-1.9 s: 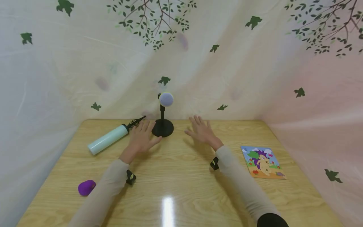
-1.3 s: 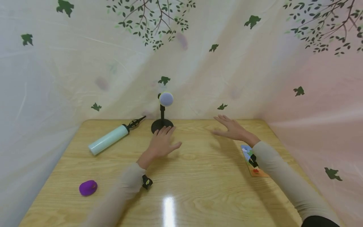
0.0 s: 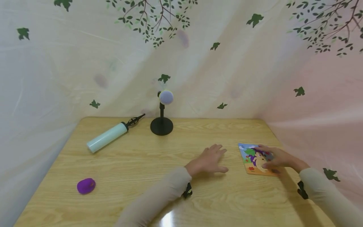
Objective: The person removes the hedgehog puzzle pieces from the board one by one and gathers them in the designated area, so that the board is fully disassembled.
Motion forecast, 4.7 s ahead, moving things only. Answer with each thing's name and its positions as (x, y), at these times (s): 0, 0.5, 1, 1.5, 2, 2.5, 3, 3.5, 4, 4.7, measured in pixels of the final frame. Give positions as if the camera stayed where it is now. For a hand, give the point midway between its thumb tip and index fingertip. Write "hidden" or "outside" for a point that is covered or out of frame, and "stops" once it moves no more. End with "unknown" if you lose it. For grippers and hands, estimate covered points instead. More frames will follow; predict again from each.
hedgehog puzzle board: (259, 159) (241, 153) (219, 148) (198, 146) (189, 146) stops
purple and green puzzle piece: hidden hidden hidden (195, 138) (187, 137) stops
blue and green puzzle piece: (245, 149) (229, 144) (208, 139) (188, 139) (179, 138) stops
left hand: (227, 159) (228, 156) (212, 150) (189, 146) (179, 146) stops
right hand: (258, 157) (242, 151) (221, 145) (200, 143) (190, 144) (188, 144) (191, 140) (194, 139) stops

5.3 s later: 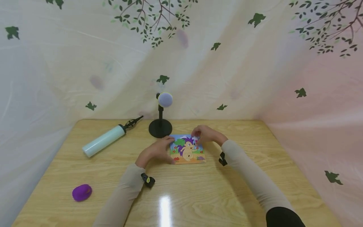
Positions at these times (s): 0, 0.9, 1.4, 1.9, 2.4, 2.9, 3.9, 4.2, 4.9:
puzzle piece with white cloud and red butterfly: (195, 141) (195, 141) (195, 141) (195, 140) (194, 140) (194, 140) (195, 139) (196, 138) (211, 136)
right hand: (194, 141) (194, 141) (192, 141) (191, 142) (191, 142) (193, 142) (193, 139) (195, 139) (211, 136)

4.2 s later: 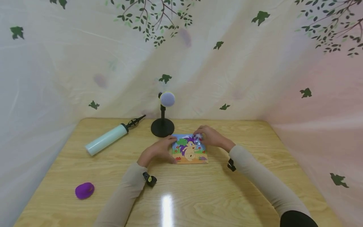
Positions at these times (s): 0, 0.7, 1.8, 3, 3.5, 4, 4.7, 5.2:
puzzle piece with white cloud and red butterfly: (198, 138) (214, 136) (231, 137) stops
right hand: (197, 138) (213, 135) (231, 136) (232, 138) (233, 137) (219, 134) (193, 140) (187, 143)

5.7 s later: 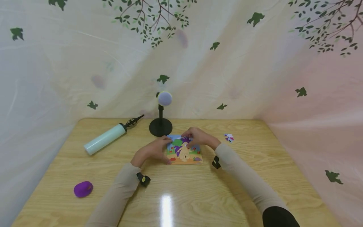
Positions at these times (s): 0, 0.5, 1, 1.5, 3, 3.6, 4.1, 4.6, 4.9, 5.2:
purple and green puzzle piece: (183, 141) (184, 141) (184, 140) (184, 140) (188, 139) (200, 136) (211, 136) (215, 137) stops
right hand: (184, 142) (184, 142) (185, 142) (184, 141) (188, 139) (201, 136) (213, 136) (217, 137) stops

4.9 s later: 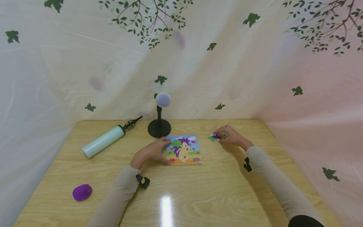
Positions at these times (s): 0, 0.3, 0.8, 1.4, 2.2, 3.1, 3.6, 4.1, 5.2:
left hand: (172, 152) (172, 152) (172, 151) (170, 152) (166, 153) stops
right hand: (217, 138) (217, 137) (217, 137) (214, 132) (182, 139) (169, 144) stops

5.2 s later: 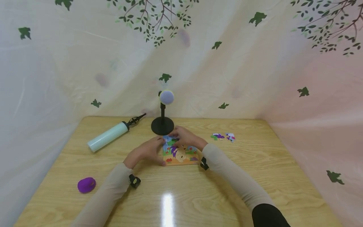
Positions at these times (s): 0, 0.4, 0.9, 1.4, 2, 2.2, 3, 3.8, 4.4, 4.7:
blue and green puzzle piece: (171, 141) (171, 140) (183, 137) (198, 136) (204, 137) (204, 137) (205, 137) (205, 137) (204, 137) hidden
right hand: (171, 141) (173, 140) (185, 136) (199, 135) (206, 136) (206, 136) (206, 137) (206, 137) (198, 139) (192, 144)

